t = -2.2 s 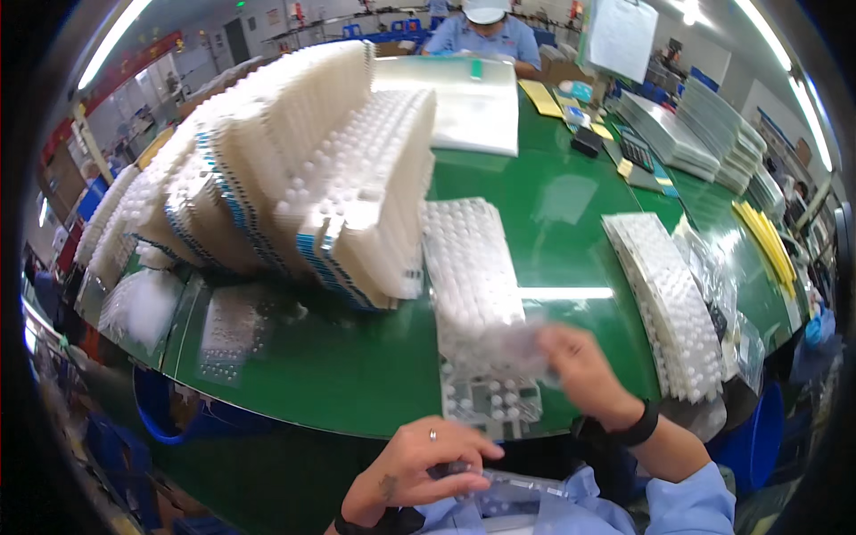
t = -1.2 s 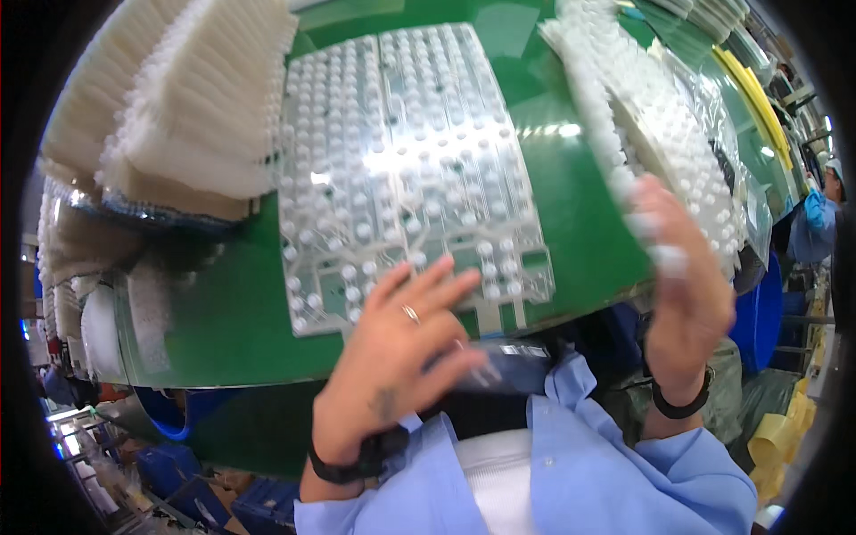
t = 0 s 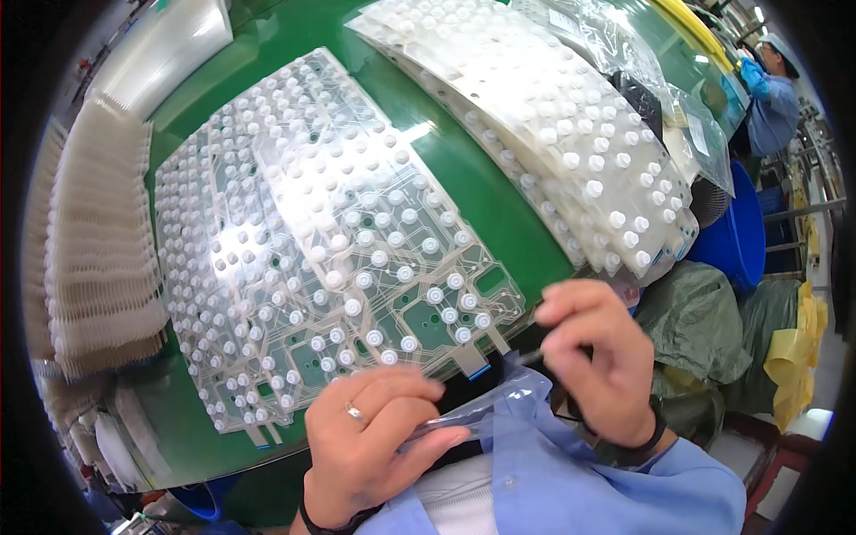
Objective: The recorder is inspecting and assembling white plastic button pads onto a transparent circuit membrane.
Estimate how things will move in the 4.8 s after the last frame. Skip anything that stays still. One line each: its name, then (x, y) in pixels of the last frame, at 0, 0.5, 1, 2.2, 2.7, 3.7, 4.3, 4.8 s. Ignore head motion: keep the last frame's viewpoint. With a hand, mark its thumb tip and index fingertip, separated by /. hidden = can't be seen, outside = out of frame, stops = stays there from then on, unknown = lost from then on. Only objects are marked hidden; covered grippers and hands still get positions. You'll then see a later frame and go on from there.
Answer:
clear sticker backing sheet: (481, 408) (455, 423) hidden (468, 418) (486, 400) hidden hidden hidden
left hand: (464, 432)/(426, 423) (446, 440)/(412, 436) unknown
right hand: (543, 354)/(550, 340) (506, 293)/(504, 284) (497, 288)/(498, 285) (485, 401)/(473, 347) (540, 432)/(537, 427) (515, 313)/(507, 306) (514, 313)/(505, 304) (521, 323)/(505, 304)

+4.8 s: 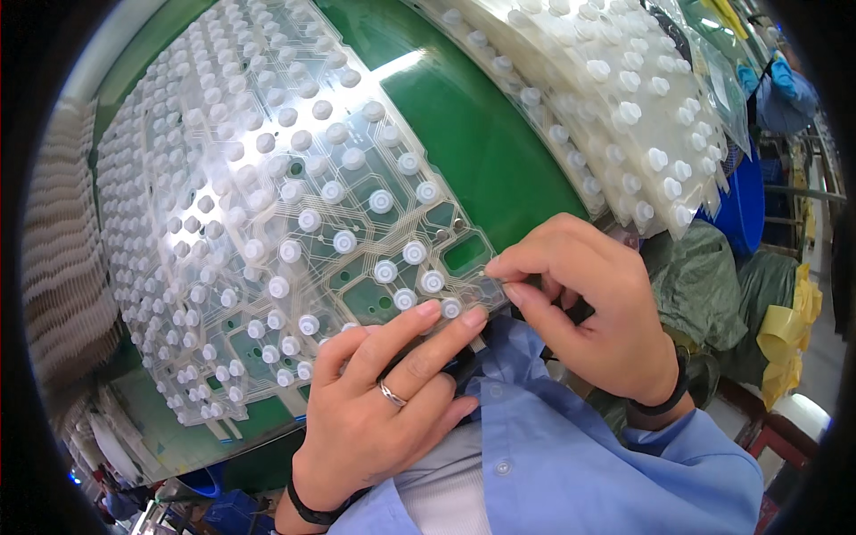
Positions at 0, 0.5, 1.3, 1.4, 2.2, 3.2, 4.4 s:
clear keyboard membrane with white buttons: (314, 160) (336, 164) (557, 10) (555, 9) (548, 7) stops
clear sticker backing sheet: hidden hidden (423, 381) (422, 382) (410, 452) (406, 405) (409, 406)
left hand: (464, 403)/(428, 401) (456, 438)/(421, 429) (369, 385)/(341, 385) (368, 385)/(339, 385) (434, 450)/(382, 442) (411, 435)/(357, 424) (407, 428)/(349, 416)
right hand: (519, 285)/(498, 262) (508, 322)/(504, 337) (735, 140)/(742, 89) (733, 138)/(743, 89) (438, 452)/(428, 449) (413, 253)/(410, 246) (411, 287)/(403, 204)

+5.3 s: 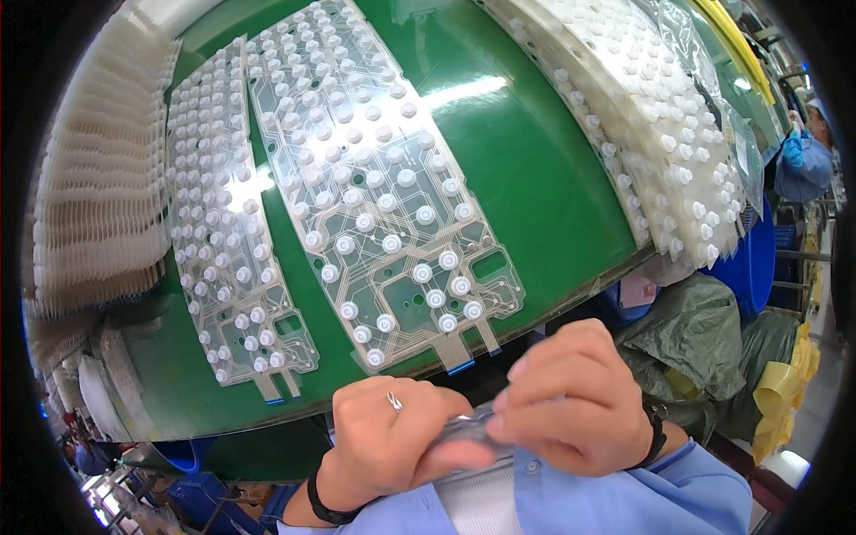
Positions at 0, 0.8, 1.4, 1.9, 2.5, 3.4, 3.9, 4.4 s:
clear keyboard membrane with white buttons: (364, 174) (364, 174) (364, 174) (364, 174) (364, 174) (432, 146) (440, 119) outside
clear sticker backing sheet: (471, 431) (518, 364) (516, 360) (503, 366) (504, 364) (112, 453) (77, 446) hidden
left hand: (503, 448)/(457, 418) (488, 399)/(459, 388) (486, 398)/(460, 389) (477, 393)/(452, 391) (473, 393)/(450, 391) (497, 467)/(495, 439) (103, 418)/(99, 419) (131, 380)/(120, 378)
right hand: (509, 438)/(500, 431) (533, 288)/(532, 280) (527, 284)/(526, 275) (531, 293)/(521, 276) (533, 291)/(525, 277) (546, 321)/(548, 344) (593, 251)/(591, 211) (746, 197)/(749, 157)

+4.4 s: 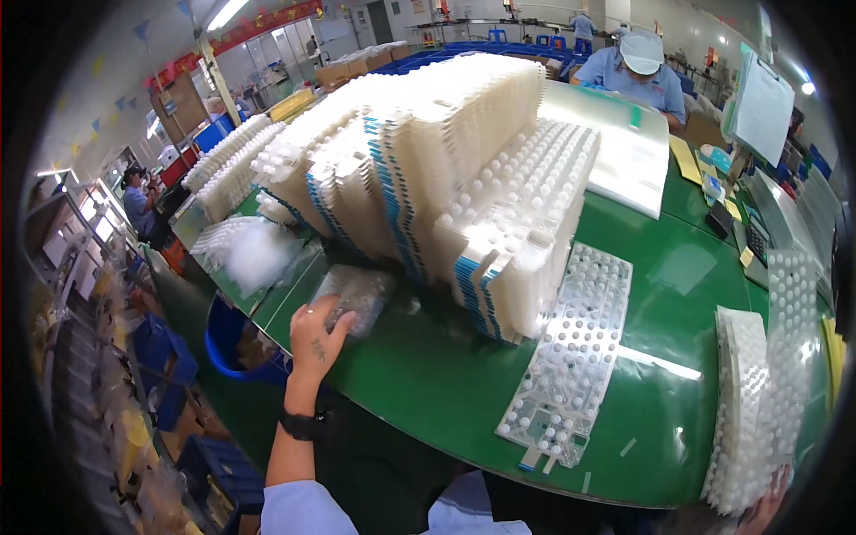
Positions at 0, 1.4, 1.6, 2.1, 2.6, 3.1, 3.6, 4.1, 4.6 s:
clear keyboard membrane with white buttons: (575, 350) (575, 350) (575, 350) (575, 350) (575, 350) (575, 350) (598, 383) (596, 389) (594, 391)
clear keyboard membrane with white buttons: (792, 354) (739, 419) stops
clear sheet of dotted stickers: (350, 297) (573, 522) (576, 518) (580, 523) (589, 511) (580, 509) (593, 519) stops
left hand: (351, 318)/(337, 301) (560, 513)/(577, 476) (556, 512)/(572, 471) (554, 513)/(569, 490) (557, 511)/(560, 498) (544, 511)/(543, 501) (564, 525)/(560, 514) stops
right hand: (763, 498)/(780, 473) (583, 521)/(589, 500) (586, 518)/(591, 511) (602, 519)/(627, 484) (606, 517)/(615, 500) (601, 518)/(610, 505) (642, 486)/(641, 482) (623, 473)/(624, 471) (624, 476)/(624, 471)

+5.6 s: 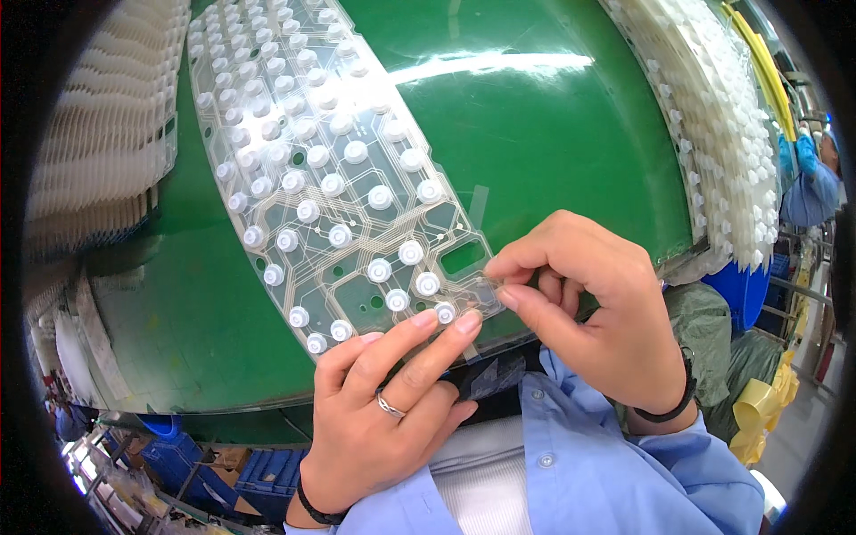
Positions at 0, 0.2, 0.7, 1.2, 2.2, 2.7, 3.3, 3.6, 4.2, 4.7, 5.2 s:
clear keyboard membrane with white buttons: (318, 158) (318, 158) (318, 158) (318, 158) (318, 146) (317, 150) (317, 150) (317, 150) (317, 150) (311, 152) (396, 179)
clear sheet of dotted stickers: (492, 377) (490, 377) (481, 404) (476, 419) (484, 393) (480, 392) (478, 392) (478, 393) (477, 392) (475, 396) (530, 446)
left hand: (462, 405)/(430, 408) (465, 412)/(435, 403) (450, 424)/(415, 416) (422, 424)/(396, 427) (455, 420)/(409, 421) (454, 421)/(411, 422) (452, 421)/(409, 422) (452, 421)/(409, 421) (451, 422)/(408, 420) (451, 419)/(406, 424) (494, 466)/(468, 447)
right hand: (517, 294)/(502, 271) (512, 292)/(501, 272) (533, 358)/(537, 295) (532, 408)/(529, 370) (506, 234)/(499, 225) (502, 234)/(496, 225) (506, 233)/(501, 224) (504, 235)/(497, 226) (499, 233)/(493, 224) (498, 231)/(496, 194) (547, 354)/(540, 342)

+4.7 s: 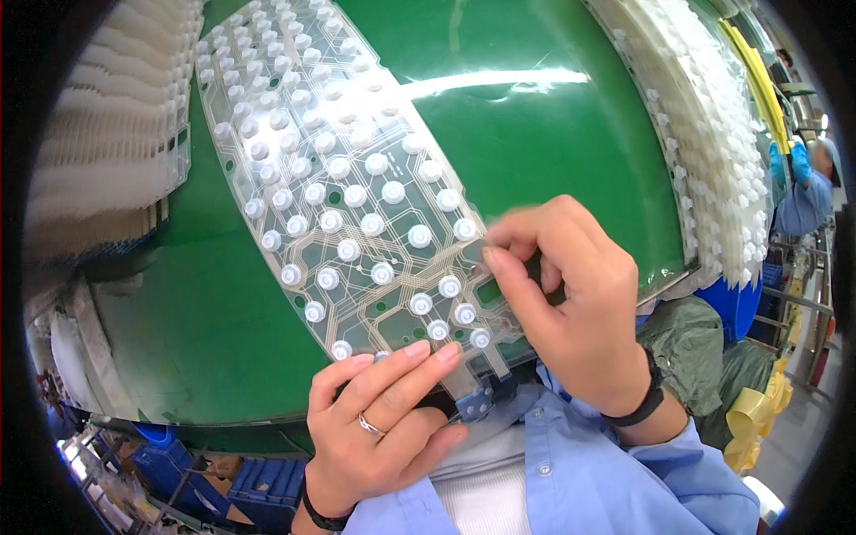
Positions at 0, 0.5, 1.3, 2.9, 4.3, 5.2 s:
clear keyboard membrane with white buttons: (334, 174) (418, 204) (691, 99) stops
clear sheet of dotted stickers: (484, 408) (536, 453) (375, 382) (415, 419) (551, 431) (583, 392)
clear keyboard membrane with white buttons: hidden hidden hidden (254, 162) (248, 121) (248, 121)
clear keyboard membrane with white buttons: hidden hidden hidden outside (400, 112) (400, 112)
clear keyboard membrane with white buttons: hidden hidden hidden outside (562, 135) (562, 135)
left hand: (462, 429)/(419, 435) (503, 473)/(478, 456) (299, 359)/(295, 352) (358, 391)/(341, 383) (510, 423)/(496, 422) (568, 390)/(556, 380)
right hand: (510, 256)/(511, 222) (551, 368)/(543, 357) unknown

